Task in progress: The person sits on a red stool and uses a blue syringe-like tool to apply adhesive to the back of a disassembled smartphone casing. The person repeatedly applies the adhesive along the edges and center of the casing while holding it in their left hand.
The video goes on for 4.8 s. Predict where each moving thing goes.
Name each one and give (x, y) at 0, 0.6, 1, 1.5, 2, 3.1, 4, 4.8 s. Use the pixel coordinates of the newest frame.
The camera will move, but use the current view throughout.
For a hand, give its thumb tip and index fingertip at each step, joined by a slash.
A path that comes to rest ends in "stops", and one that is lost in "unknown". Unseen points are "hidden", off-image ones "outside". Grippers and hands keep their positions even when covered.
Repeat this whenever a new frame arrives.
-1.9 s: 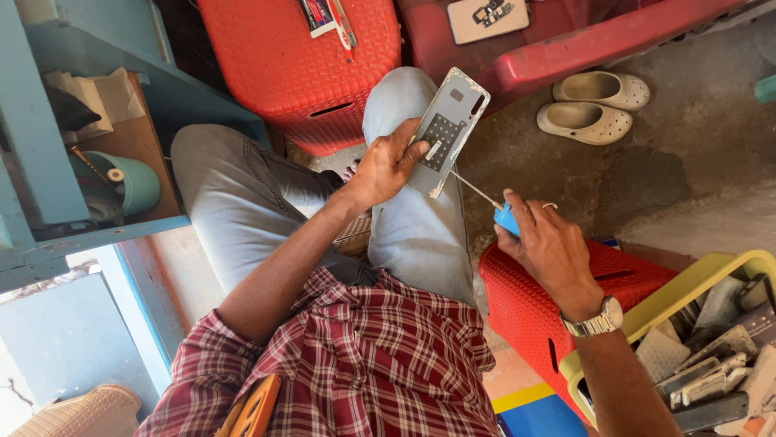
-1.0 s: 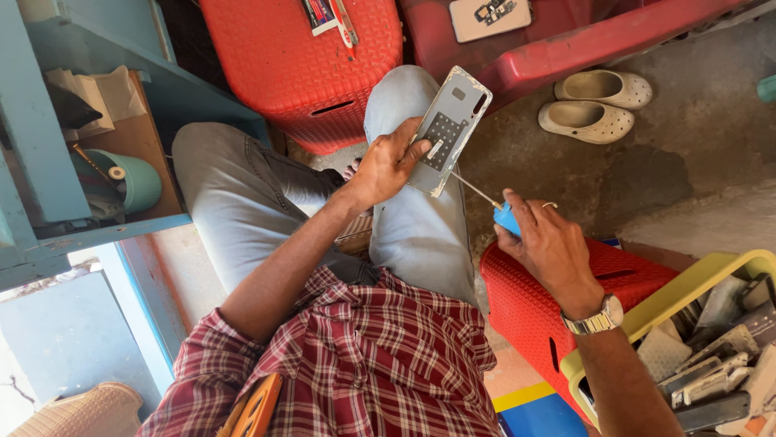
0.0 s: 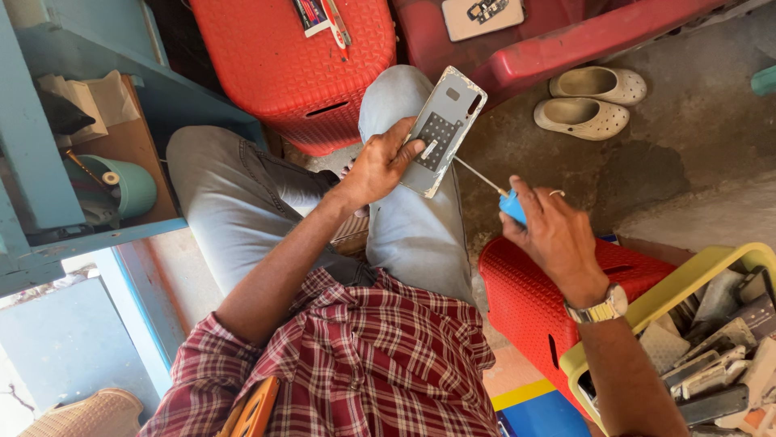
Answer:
gray smartphone back cover: (443, 131) (442, 131) (440, 130) (425, 142) (418, 148) (409, 149) (409, 149) (420, 215)
blue tool with thin metal rod: (512, 204) (514, 202) (508, 207) (535, 219) (513, 234) (530, 279) (558, 266) (510, 205)
left hand: (422, 142)/(424, 123) (422, 144)/(424, 123) (421, 143)/(423, 122) (407, 153)/(402, 121) (398, 171)/(387, 135) (446, 252)/(453, 230) (356, 212)/(346, 198) (392, 182)/(391, 198)
right hand: (505, 216)/(516, 178) (507, 213)/(516, 175) (503, 215)/(514, 178) (521, 226)/(536, 191) (504, 243)/(510, 210) (533, 299)/(522, 256) (555, 272)/(548, 242) (482, 209)/(497, 182)

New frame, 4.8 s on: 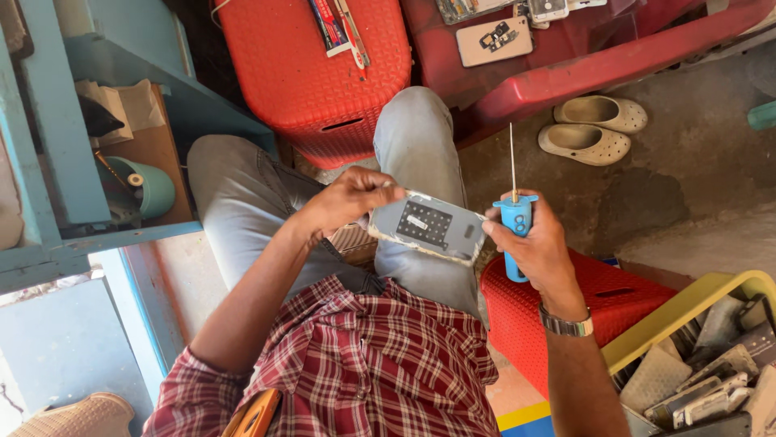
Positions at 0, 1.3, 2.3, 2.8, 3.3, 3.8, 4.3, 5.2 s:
gray smartphone back cover: (428, 227) (427, 187) stops
blue tool with thin metal rod: (515, 221) (523, 212) (523, 210) (522, 212) (515, 222) (507, 236) stops
left hand: (402, 194)/(400, 210) (415, 182)/(424, 164) (413, 183)/(426, 164) stops
right hand: (488, 224)/(503, 198) (512, 219)/(525, 184) (515, 220)/(528, 183) (514, 221)/(525, 185) (507, 231)/(519, 193) (501, 246)/(510, 208) stops

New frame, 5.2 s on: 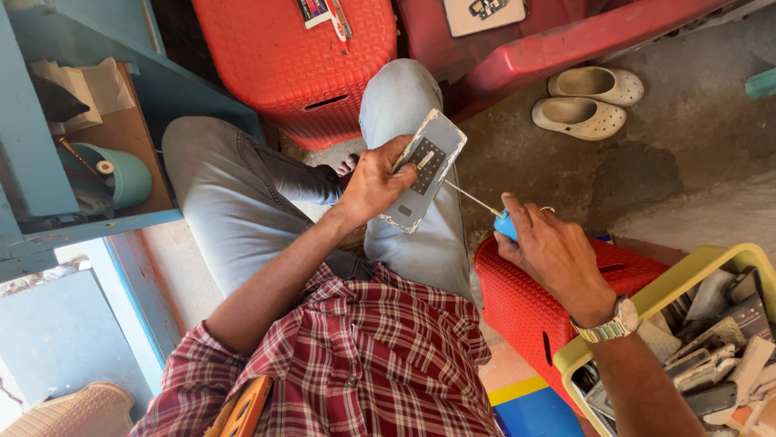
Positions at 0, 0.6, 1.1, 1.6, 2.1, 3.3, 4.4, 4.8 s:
blue tool with thin metal rod: (507, 225) (505, 224) (504, 226) (503, 224) (501, 225) (501, 229) (503, 231) (498, 239)
right hand: (500, 234)/(509, 194) (498, 232)/(507, 192) (498, 233)/(505, 193) (497, 235)/(505, 194) (497, 234)/(503, 195) (496, 237)/(504, 197) (499, 242)/(507, 201) (496, 252)/(502, 208)

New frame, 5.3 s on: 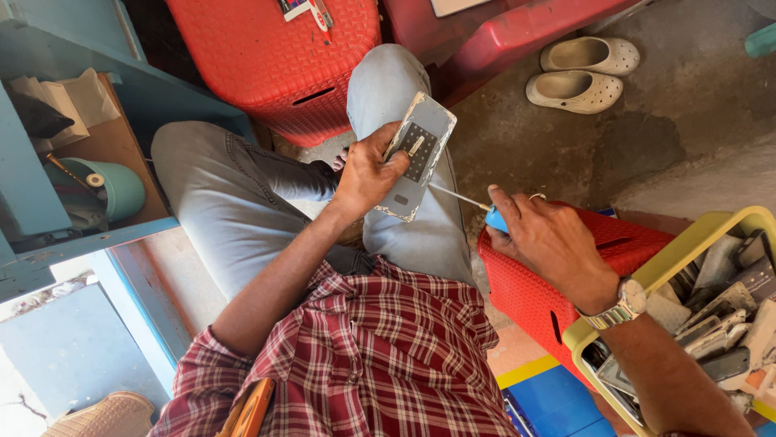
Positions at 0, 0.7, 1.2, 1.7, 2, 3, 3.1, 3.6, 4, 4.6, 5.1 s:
blue tool with thin metal rod: (497, 220) (499, 216) (499, 220) (500, 222) (498, 225) (501, 223) (501, 221) (522, 230) (522, 230) (530, 251) (530, 262)
left hand: (402, 153)/(411, 125) (401, 151)/(409, 123) (403, 144)/(413, 118) (402, 142)/(413, 116) (402, 141)/(413, 116) (402, 142)/(412, 116) (402, 142)/(414, 116) (396, 152)/(381, 111) (407, 173)/(398, 129) (446, 228)/(456, 212) (434, 221)/(439, 215)
right hand: (495, 229)/(498, 186) (497, 229)/(500, 185) (499, 237)/(498, 188) (499, 234)/(500, 189) (497, 241)/(499, 192) (499, 237)/(502, 190) (499, 235)/(502, 188) (511, 243)/(515, 194) (511, 244)/(514, 196) (522, 271)/(515, 213) (524, 283)/(517, 228)

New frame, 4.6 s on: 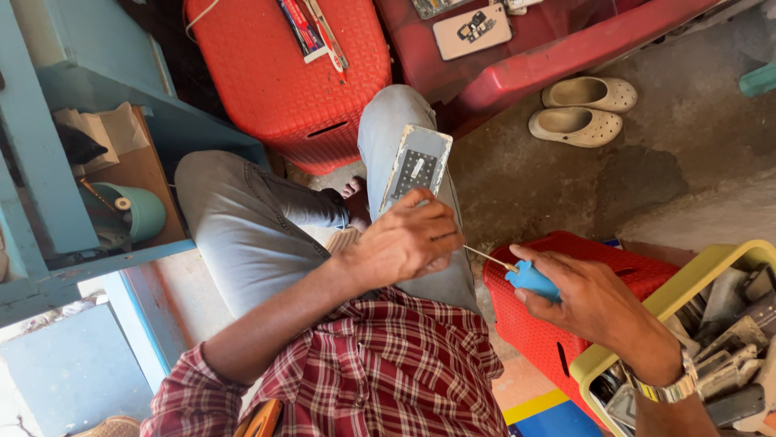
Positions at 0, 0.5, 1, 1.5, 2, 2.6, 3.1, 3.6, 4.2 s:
blue tool with thin metal rod: (530, 279) (531, 290) (552, 277) (524, 253) (544, 258) (523, 255) (512, 250) (554, 245) (517, 193)
left hand: (449, 256)/(459, 241) (438, 248)/(442, 243) (361, 199)/(359, 194) (428, 206)/(434, 185) (403, 199)/(412, 190) (427, 221)/(428, 220) (416, 222)/(409, 225) (349, 187)/(343, 188) (397, 213)/(401, 211)
right hand: (522, 299)/(516, 242) (524, 311)/(518, 257) (544, 293)/(542, 252) (510, 264)/(513, 222) (529, 272)/(529, 230) (510, 268)/(506, 223) (505, 265)/(496, 223) (545, 250)/(542, 217) (495, 192)/(504, 173)

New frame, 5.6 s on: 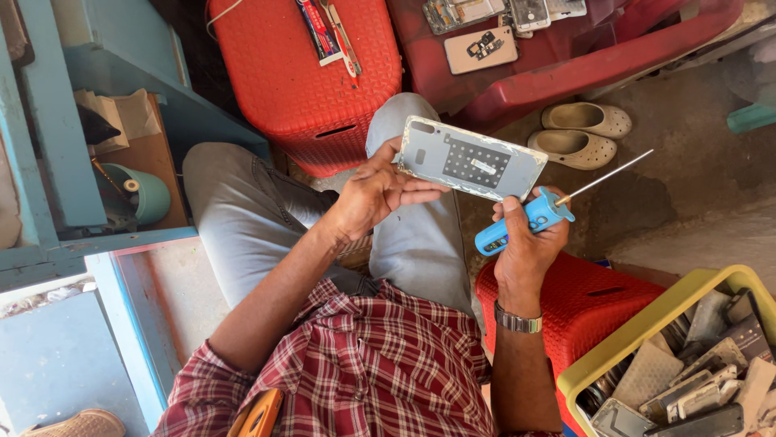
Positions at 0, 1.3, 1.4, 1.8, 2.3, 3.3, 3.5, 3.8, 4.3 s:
gray smartphone back cover: (470, 161) (458, 161) (458, 159) (454, 163) (460, 166) (488, 167) (503, 168) (507, 175) (496, 173)
blue tool with thin metal rod: (533, 216) (510, 225) (510, 225) (505, 227) (510, 230) (531, 234) (542, 238) (551, 245) (539, 243)
left hand: (397, 183)/(417, 137) (443, 187)/(452, 194) (443, 185)/(451, 198) (431, 176)/(443, 195) (442, 186)/(453, 198) (418, 180)/(426, 187) (460, 209)/(453, 209) (468, 184)/(470, 188) (450, 176)/(461, 188)
right hand: (508, 199)/(535, 190) (483, 208)/(509, 204) (481, 210)/(507, 206) (476, 214)/(504, 208) (481, 215)/(510, 211) (505, 218)/(531, 212) (521, 218)/(544, 214) (526, 228)/(552, 225) (513, 226)/(539, 222)

